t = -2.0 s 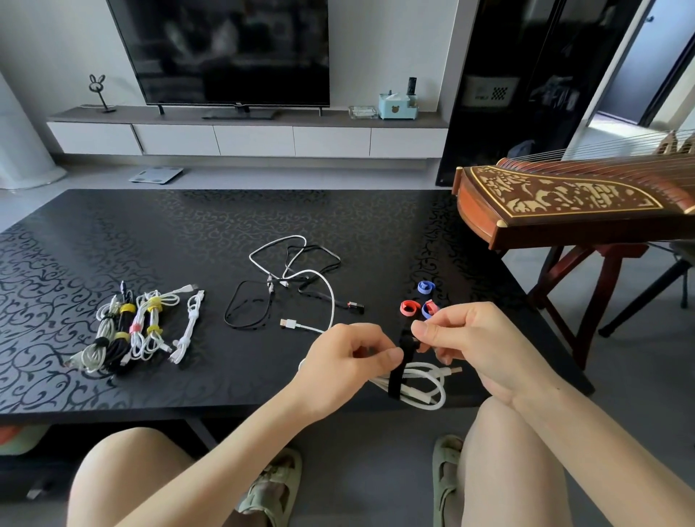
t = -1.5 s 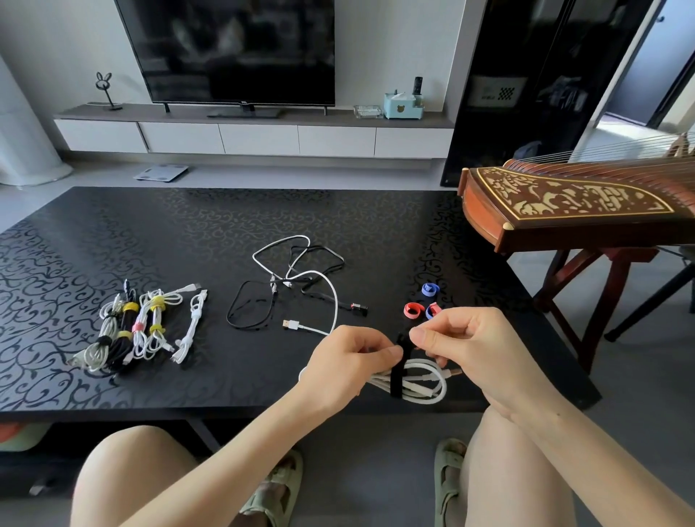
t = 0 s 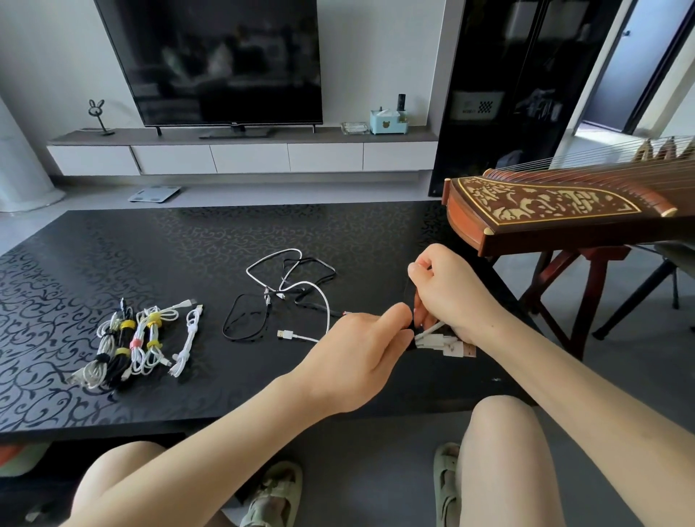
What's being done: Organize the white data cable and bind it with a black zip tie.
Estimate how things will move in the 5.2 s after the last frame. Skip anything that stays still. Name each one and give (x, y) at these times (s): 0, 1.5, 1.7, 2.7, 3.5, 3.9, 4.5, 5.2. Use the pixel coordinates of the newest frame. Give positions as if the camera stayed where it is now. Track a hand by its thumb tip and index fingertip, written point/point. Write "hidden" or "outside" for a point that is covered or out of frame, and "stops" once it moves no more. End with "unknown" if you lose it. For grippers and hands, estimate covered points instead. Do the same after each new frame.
coiled white data cable: (418, 340) (358, 332) (351, 345) (383, 332) (363, 337) (352, 347) (371, 334) (368, 324)
black cable tie: (413, 324) (387, 334) (382, 346) (391, 327) (387, 319) (376, 331) (380, 319) (386, 302)
left hand: (409, 327)/(395, 336) (364, 314)/(371, 315) (359, 323)/(368, 344) (385, 334)/(383, 348) (384, 332)/(379, 337) (367, 329)/(363, 341) (389, 338)/(368, 343) (382, 302)/(379, 330)
right hand: (412, 259)/(409, 270) (407, 366)/(387, 357) (402, 381)/(386, 374) (399, 316)/(383, 315) (387, 322)/(379, 342) (384, 350)/(370, 368) (379, 302)/(374, 342) (380, 301)/(374, 314)

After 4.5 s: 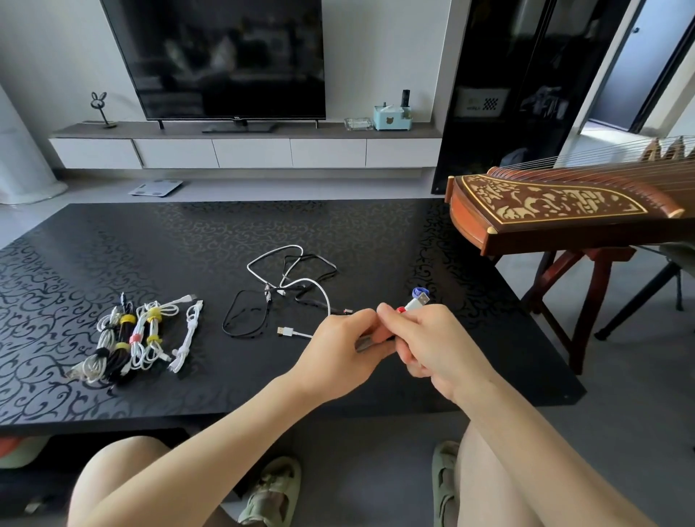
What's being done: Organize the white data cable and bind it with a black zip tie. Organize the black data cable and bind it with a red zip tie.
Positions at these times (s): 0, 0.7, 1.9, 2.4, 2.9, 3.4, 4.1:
coiled white data cable: (372, 336) (368, 328) (389, 308) (154, 304) (170, 307) (163, 315) (163, 315)
black cable tie: (381, 319) (387, 303) hidden (167, 285) (168, 297) (170, 308) (170, 308)
black data cable: (280, 291) (280, 291) (280, 291) (280, 291) (280, 291) (276, 290) (250, 179)
left hand: (390, 338)/(368, 342) (383, 302)/(380, 330) (377, 331)/(381, 321) (167, 318)/(161, 335) (200, 319)/(188, 317) (259, 321)/(259, 323) (224, 86)/(239, 91)
right hand: (380, 302)/(375, 342) (382, 301)/(376, 314) (386, 276)/(375, 296) (263, 314)/(256, 326) (317, 321)/(327, 322) (324, 311)/(323, 318) (293, 85)/(289, 98)

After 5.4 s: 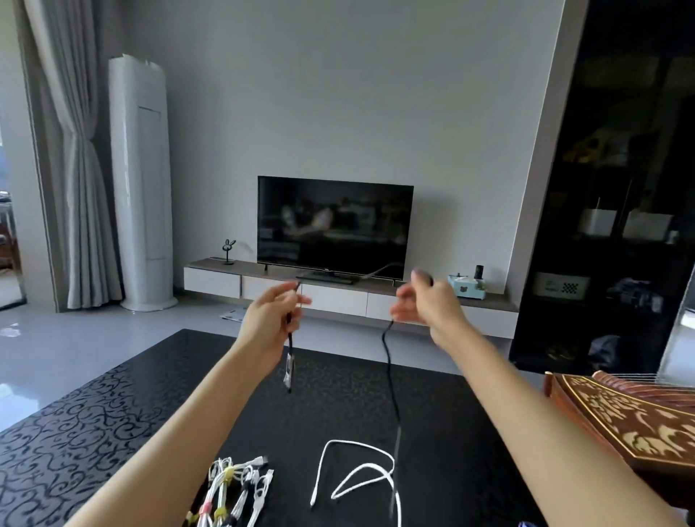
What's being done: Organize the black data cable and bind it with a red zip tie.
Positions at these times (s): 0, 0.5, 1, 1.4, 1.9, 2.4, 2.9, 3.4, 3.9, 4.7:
black data cable: (386, 326) (397, 273) (403, 389) (421, 386) (419, 417) (430, 420) (388, 410) (347, 410) (397, 428) (388, 441)
left hand: (292, 298)/(300, 286) (313, 329)/(320, 333) (362, 344)/(372, 352) (384, 361)/(401, 372) (412, 376)/(433, 401) (430, 358)/(453, 387) (374, 330)/(385, 360) (387, 351)/(375, 356) (439, 402)/(421, 425) (404, 383)/(404, 423)
right hand: (413, 271)/(399, 296) (436, 283)/(437, 292) (434, 369)/(422, 370) (429, 389)/(413, 401) (416, 388)/(434, 393) (421, 400)/(428, 447) (419, 463)/(413, 502) (438, 430)/(441, 463) (418, 362)/(411, 361) (437, 367)/(457, 412)

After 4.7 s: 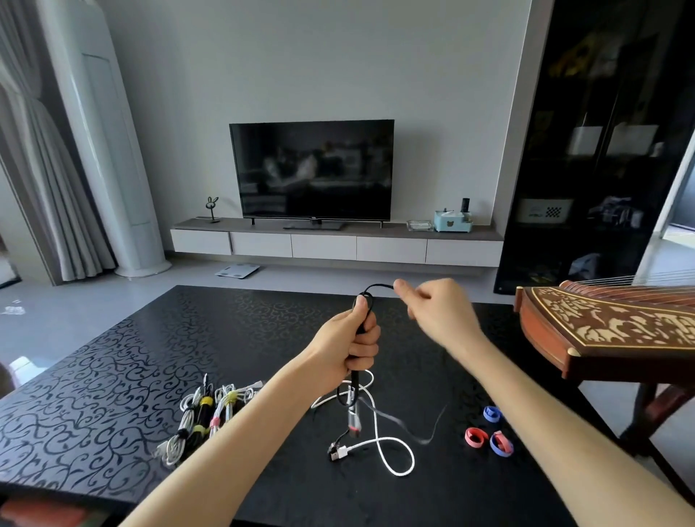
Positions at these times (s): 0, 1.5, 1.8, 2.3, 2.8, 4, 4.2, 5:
black data cable: (358, 348) (267, 303) (310, 320) (344, 338) (354, 338) (351, 372) (357, 383) (378, 392)
left hand: (365, 295)/(364, 326) (256, 240)/(261, 266) (337, 284)/(326, 301) (355, 307)/(357, 329) (358, 300)/(378, 317) (371, 301)/(385, 362) (387, 319)/(390, 368) (400, 337)/(397, 379)
right hand: (394, 278)/(414, 316) (388, 387)/(377, 401) (357, 309)/(351, 331) (364, 277)/(373, 296) (367, 293)/(382, 319) (376, 343)/(394, 318) (380, 347)/(395, 325) (407, 340)/(396, 333)

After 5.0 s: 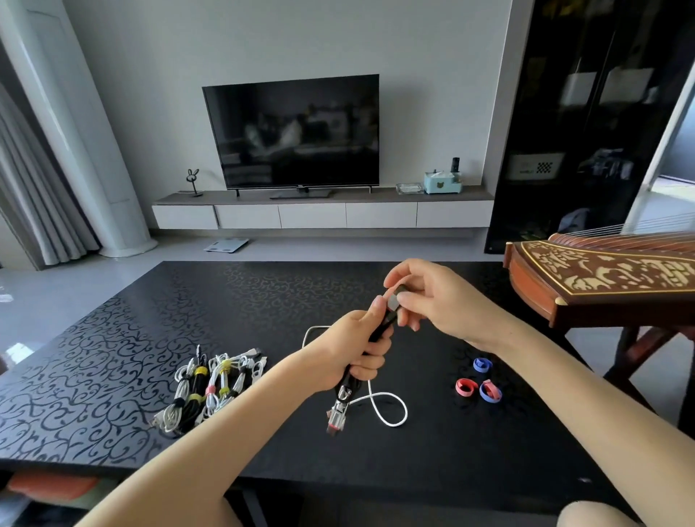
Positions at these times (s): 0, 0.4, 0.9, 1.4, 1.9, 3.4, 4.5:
black data cable: (366, 348) (382, 378) (405, 437) (400, 412) (400, 420) (412, 391) (421, 411)
red cable tie: (466, 387) (466, 387) (466, 387) (460, 385) (431, 396) (418, 385) (437, 392)
left hand: (387, 292)/(386, 334) (414, 341)/(404, 375) (426, 417)/(423, 439) (402, 367)/(408, 382) (428, 386)/(415, 401) (412, 362)/(418, 409) (432, 384)/(424, 400)
right hand: (394, 295)/(382, 289) (410, 340)/(402, 349) (442, 416)/(429, 406) (461, 388)/(464, 394) (435, 404)/(430, 408) (419, 389)/(438, 403) (446, 372)/(439, 370)

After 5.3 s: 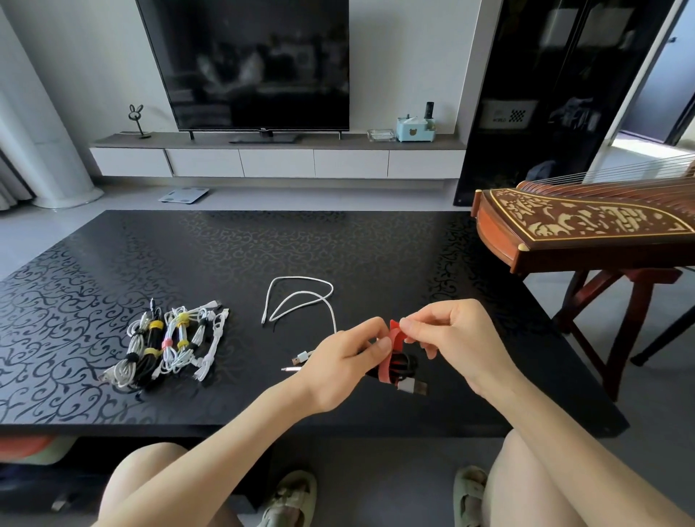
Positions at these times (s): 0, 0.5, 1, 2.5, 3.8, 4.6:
black data cable: (377, 366) (379, 370) (382, 385) (384, 381) (367, 378) (346, 353)
red cable tie: (391, 349) (394, 358) (404, 363) (399, 337) (378, 349) (361, 316)
left hand: (388, 336)/(383, 355) (393, 343)/(385, 361) (389, 375)/(376, 394) (406, 342)/(408, 349) (370, 334)/(383, 352) (353, 315)/(361, 323)
right hand: (400, 319)/(396, 330) (393, 332)/(381, 331) (402, 317)/(399, 310) (408, 327)/(390, 309) (383, 330)/(378, 326) (366, 312)/(367, 320)

